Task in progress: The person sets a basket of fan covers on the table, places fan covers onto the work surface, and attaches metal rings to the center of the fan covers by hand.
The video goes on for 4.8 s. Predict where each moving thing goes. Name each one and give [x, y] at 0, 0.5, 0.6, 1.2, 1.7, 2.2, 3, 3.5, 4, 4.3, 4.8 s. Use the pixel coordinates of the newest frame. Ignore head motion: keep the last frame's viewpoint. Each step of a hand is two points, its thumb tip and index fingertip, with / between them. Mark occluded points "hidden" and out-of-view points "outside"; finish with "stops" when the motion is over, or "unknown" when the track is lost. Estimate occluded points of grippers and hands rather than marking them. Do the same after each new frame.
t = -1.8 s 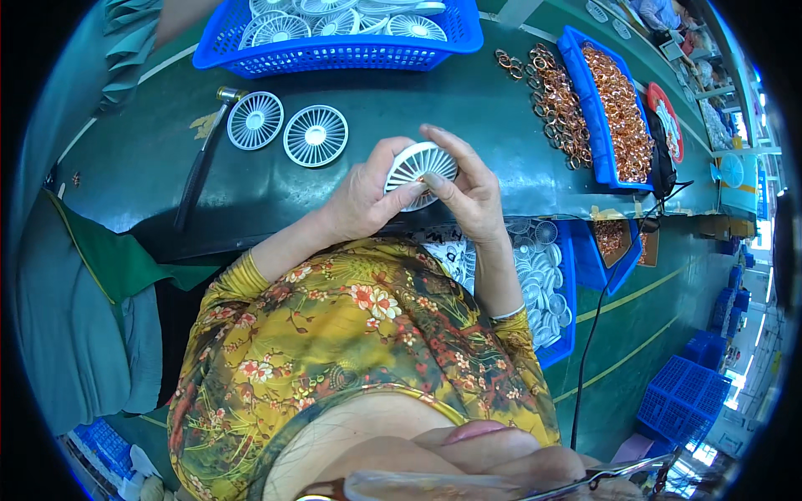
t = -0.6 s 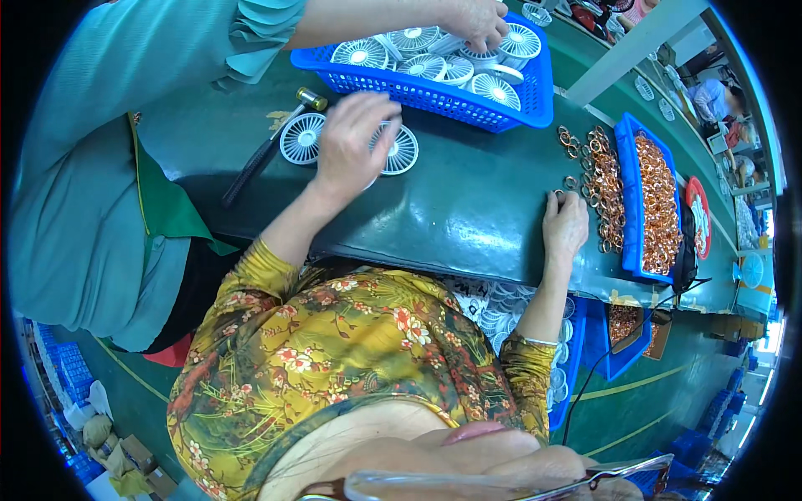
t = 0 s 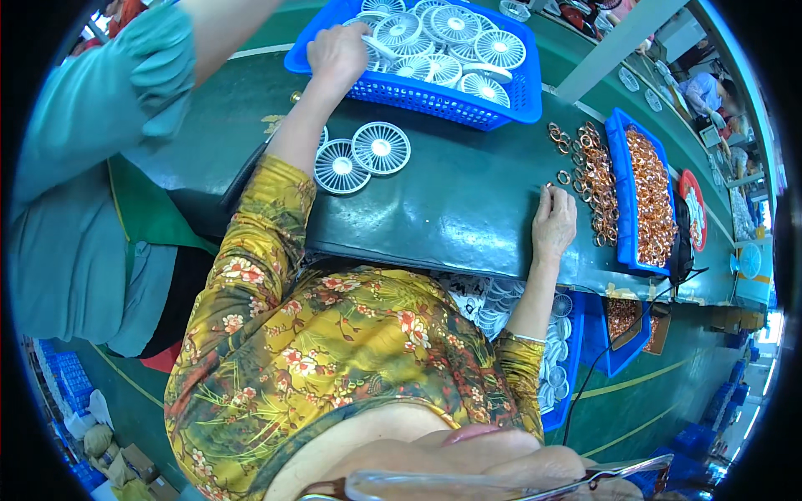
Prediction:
white round fan cover: [321, 135] [321, 135] [321, 135] [321, 135] [321, 135] [321, 135] [321, 135] [321, 135] [321, 135] [232, 112] [233, 124]
white round fan cover: [341, 165] [341, 165] [341, 165] [341, 165] [341, 165] [341, 165] [341, 165] [341, 165] [341, 165] [270, 134] [260, 122]
white round fan cover: [380, 148] [380, 148] [380, 148] [380, 148] [380, 148] [380, 148] [380, 148] [380, 148] [355, 142] [299, 117] [291, 107]
white round fan cover: [378, 48] [444, 187] [448, 201] [446, 188] [443, 210] [447, 224] [451, 175] [449, 175] [449, 175] [351, 133] [332, 125]
mallet with yellow head and black grip: [257, 153] [257, 153] [257, 153] [257, 153] [257, 153] [257, 153] [257, 153] [260, 146] [242, 132] [245, 121] [330, 119]
copper metal ring: [549, 187] [525, 191] [520, 193] [452, 193] [448, 212] [444, 232] hidden hidden hidden hidden hidden
left hand: [357, 41]/[365, 30] [441, 179]/[449, 149] [447, 237]/[465, 196] [434, 179]/[435, 167] [430, 216]/[445, 175] [435, 241]/[449, 200] [274, 168]/[256, 144] [294, 164]/[278, 133] [247, 165]/[240, 161] [255, 158]/[253, 150] [355, 167]/[336, 144]
right hand: [545, 190]/[549, 191] [514, 198]/[524, 199] [508, 200]/[518, 201] [448, 207]/[455, 202] [434, 222]/[435, 196] [449, 233]/[464, 199] [385, 216]/[401, 148] [382, 206]/[377, 152] [348, 192]/[341, 144] [288, 156]/[290, 115] [353, 211]/[351, 161]

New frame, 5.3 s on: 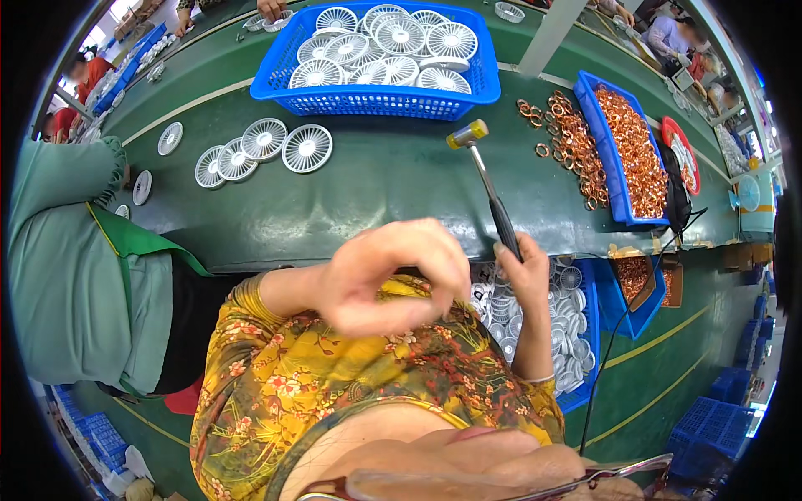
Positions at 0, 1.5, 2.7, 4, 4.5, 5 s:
white round fan cover: hidden [334, 78] [360, 116] [382, 225] [347, 173] [335, 173]
mallet with yellow head and black grip: [493, 195] [501, 175] stops
copper metal ring: hidden hidden [529, 167] [383, 228] hidden hidden
left hand: [430, 311]/[448, 287] [327, 77]/[324, 64] [353, 125]/[342, 120] [372, 221]/[372, 185] [344, 189]/[346, 162] [366, 130]/[367, 107]
right hand: [498, 244]/[498, 237] [543, 154]/[556, 174] [516, 177]/[524, 169] [388, 230]/[379, 195] [503, 171]/[513, 157] [550, 165]/[554, 175]

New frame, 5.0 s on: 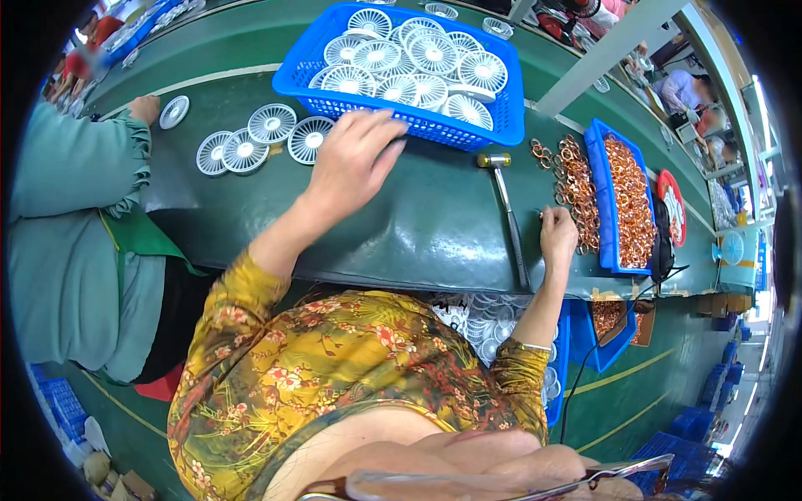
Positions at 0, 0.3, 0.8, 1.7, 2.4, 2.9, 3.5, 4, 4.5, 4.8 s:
white round fan cover: [397, 91] [418, 88] [410, 75] [416, 189] [399, 198] stops
white round fan cover: hidden hidden hidden [419, 88] [419, 88] [423, 89] [443, 78] [440, 186] [435, 210] [434, 227]
copper metal ring: [545, 214] [547, 209] [526, 202] [426, 195] hidden hidden hidden hidden hidden hidden
copper metal ring: hidden hidden hidden hidden hidden hidden [522, 199] [449, 189] [447, 203] [446, 210]
left hand: [393, 145]/[400, 123] [393, 88]/[414, 72] [394, 91]/[388, 74] [404, 212]/[402, 184] [395, 221]/[417, 199] [433, 90]/[412, 77] [438, 95]/[429, 77] [426, 179]/[427, 172] [423, 221]/[437, 178] [440, 233]/[444, 197]
right hand: [550, 206]/[551, 215] [546, 204]/[554, 208] [520, 213]/[520, 206] [416, 196]/[430, 183] [549, 196]/[560, 200] [543, 201]/[551, 207] [509, 207]/[519, 206] [440, 200]/[450, 201] [433, 214]/[436, 196] [447, 224]/[446, 195]

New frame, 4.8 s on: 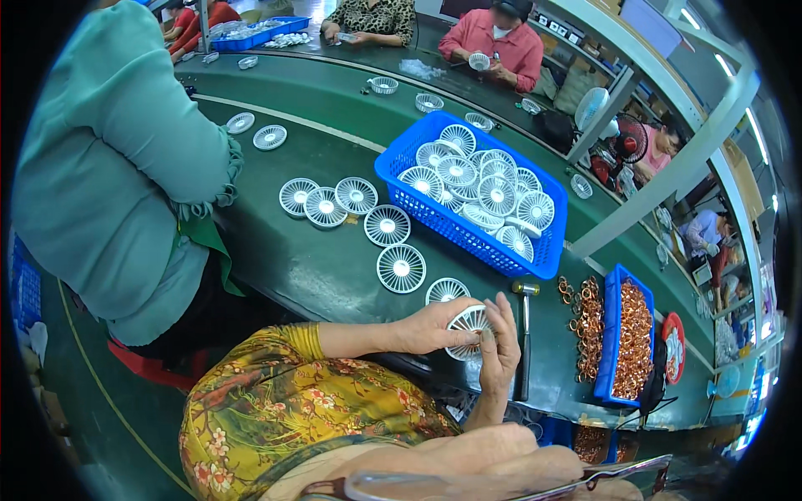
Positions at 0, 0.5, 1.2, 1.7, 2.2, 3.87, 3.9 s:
white round fan cover: [447, 298] [447, 298] [447, 298] [447, 298] [440, 280] [428, 274] [428, 274]
white round fan cover: [471, 332] [472, 330] [472, 336] [486, 323] [433, 275] [437, 283] [437, 283]
left hand: [475, 338]/[485, 310] [473, 322]/[481, 313] [475, 345]/[485, 322] [472, 338]/[494, 325] [448, 299]/[455, 273] [478, 290]/[478, 291] [480, 290]/[480, 293]
right hand: [482, 332]/[488, 309] [470, 335]/[481, 323] [481, 342]/[498, 316] [533, 325]/[551, 306] [562, 326]/[567, 322] [523, 336]/[528, 336] [521, 337]/[526, 336]

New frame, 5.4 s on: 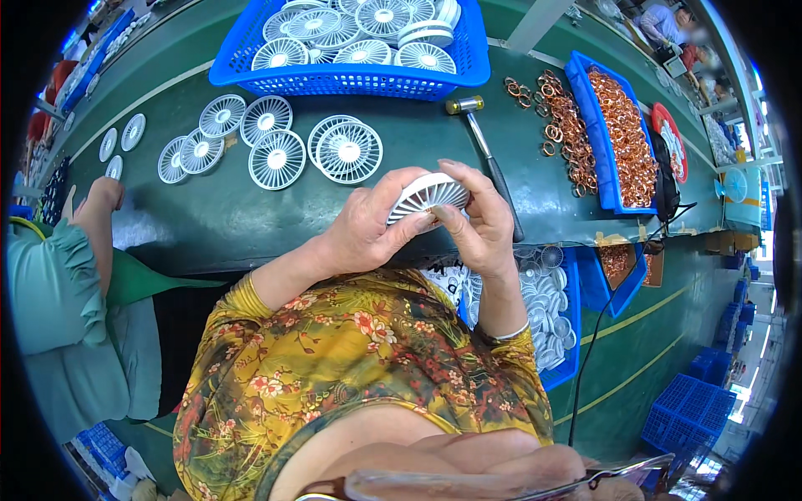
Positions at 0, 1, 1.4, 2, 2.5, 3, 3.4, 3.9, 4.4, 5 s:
white round fan cover: [427, 200] [431, 205] [427, 201] [470, 222] [468, 217] [468, 223] [460, 221] [448, 219] [445, 249] [442, 234]
copper metal ring: [430, 210] [438, 209] [434, 202] [493, 224] [478, 235] [482, 244] [465, 225] [452, 218] [449, 228] [444, 241]
left hand: [428, 220]/[430, 174] [433, 218]/[431, 178] [426, 198]/[426, 172] [465, 219]/[479, 194] [469, 232]/[473, 223] [456, 210]/[459, 190] [454, 216]/[454, 185] [444, 219]/[444, 182] [450, 257]/[458, 214] [441, 252]/[443, 204]
right hand: [436, 209]/[444, 164] [443, 208]/[452, 163] [435, 206]/[453, 170] [485, 240]/[496, 238] [474, 248]/[482, 247] [469, 253]/[484, 251] [462, 240]/[467, 231] [448, 235]/[451, 225] [443, 267]/[432, 256] [452, 235]/[460, 205]

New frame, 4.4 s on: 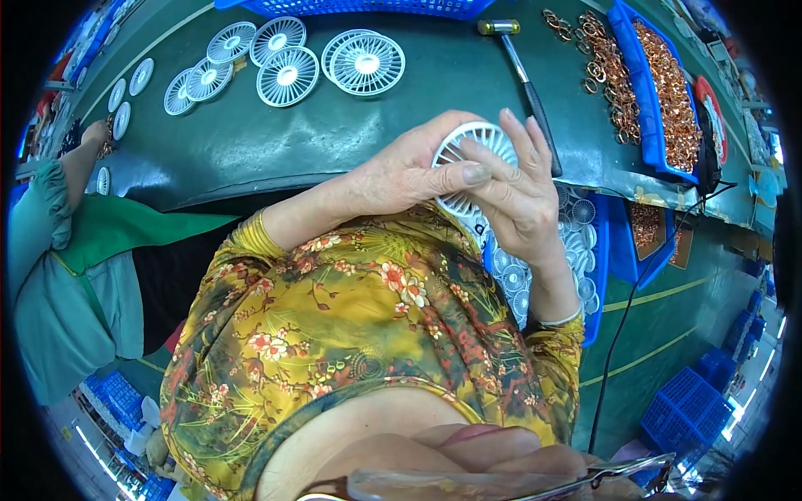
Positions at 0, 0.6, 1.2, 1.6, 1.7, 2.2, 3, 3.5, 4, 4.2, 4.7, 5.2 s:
white round fan cover: [474, 168] [471, 150] [441, 82] [368, 60] [350, 57] stops
white round fan cover: hidden hidden hidden hidden hidden outside [464, 87] [466, 153] [468, 119] [469, 121] [350, 66] [345, 71]
copper metal ring: hidden hidden hidden hidden hidden [570, 101] [466, 90] [460, 146] [464, 127] [467, 126] hidden hidden
copper metal ring: hidden hidden hidden hidden hidden hidden hidden hidden hidden hidden [595, 75] [568, 76]
left hand: [479, 176]/[491, 132] [469, 173]/[472, 119] [427, 107]/[458, 79] [385, 46]/[380, 27] outside outside [443, 86]/[441, 66] [463, 140]/[475, 102] [459, 140]/[461, 81] [461, 133]/[464, 80] [375, 71]/[377, 41] outside
right hand: [470, 192]/[458, 177] [482, 154]/[492, 125] [572, 81]/[589, 85] [555, 88]/[564, 100] [564, 88]/[567, 102] [554, 116]/[560, 108] [460, 105]/[471, 101] [455, 160]/[454, 124] [472, 122]/[483, 82] [471, 118]/[484, 89] [581, 75]/[595, 80] [563, 75]/[568, 85]

